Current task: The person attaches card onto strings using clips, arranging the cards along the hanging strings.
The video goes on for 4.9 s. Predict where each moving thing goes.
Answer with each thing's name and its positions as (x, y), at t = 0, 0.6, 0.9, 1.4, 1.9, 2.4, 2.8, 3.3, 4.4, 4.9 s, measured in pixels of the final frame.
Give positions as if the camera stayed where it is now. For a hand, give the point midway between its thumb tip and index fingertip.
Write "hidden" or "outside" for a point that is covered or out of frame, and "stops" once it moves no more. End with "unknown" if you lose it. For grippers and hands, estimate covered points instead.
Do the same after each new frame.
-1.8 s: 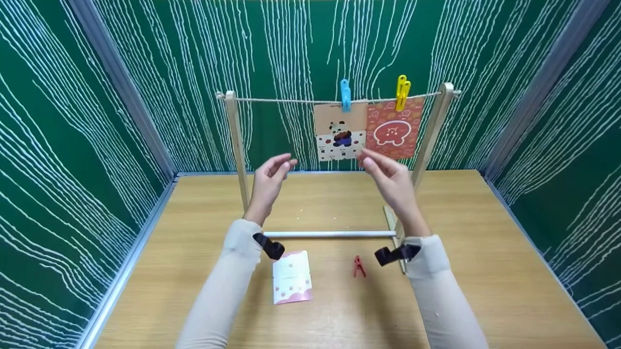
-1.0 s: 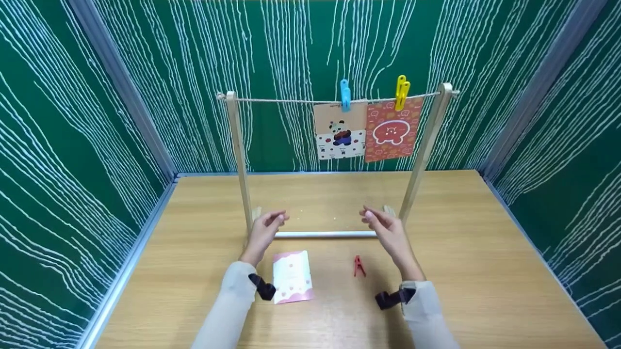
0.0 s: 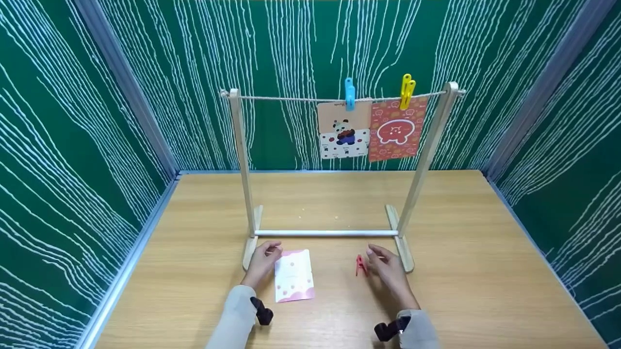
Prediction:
left hand: (293, 244) (288, 251) (289, 252) (292, 258) (291, 260) (291, 260) (291, 261) (291, 261) stops
right hand: (381, 246) (382, 259) (381, 261) (375, 264) stops

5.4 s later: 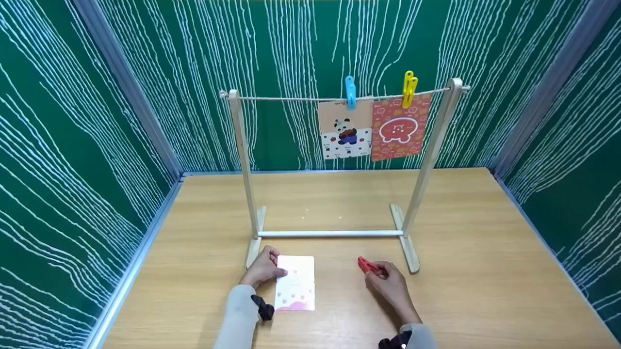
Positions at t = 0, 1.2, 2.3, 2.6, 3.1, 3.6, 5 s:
pink and white card: (295, 283) (290, 275) (286, 198) (287, 182) (290, 154) (289, 133) (288, 128)
red clothespin: (367, 266) (357, 259) (330, 201) (327, 182) (318, 146) (316, 113) (298, 92)
left hand: (295, 264) (292, 255) (284, 182) (284, 167) (285, 137) (283, 115) (281, 110)
right hand: (381, 268) (370, 248) (344, 195) (340, 177) (332, 142) (332, 109) (315, 84)

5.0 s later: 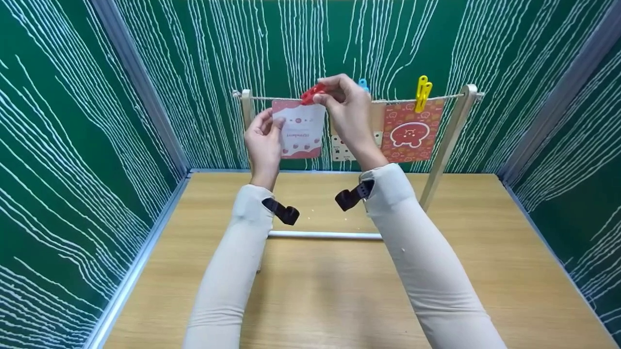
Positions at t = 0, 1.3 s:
right hand: (328, 87) (313, 85)

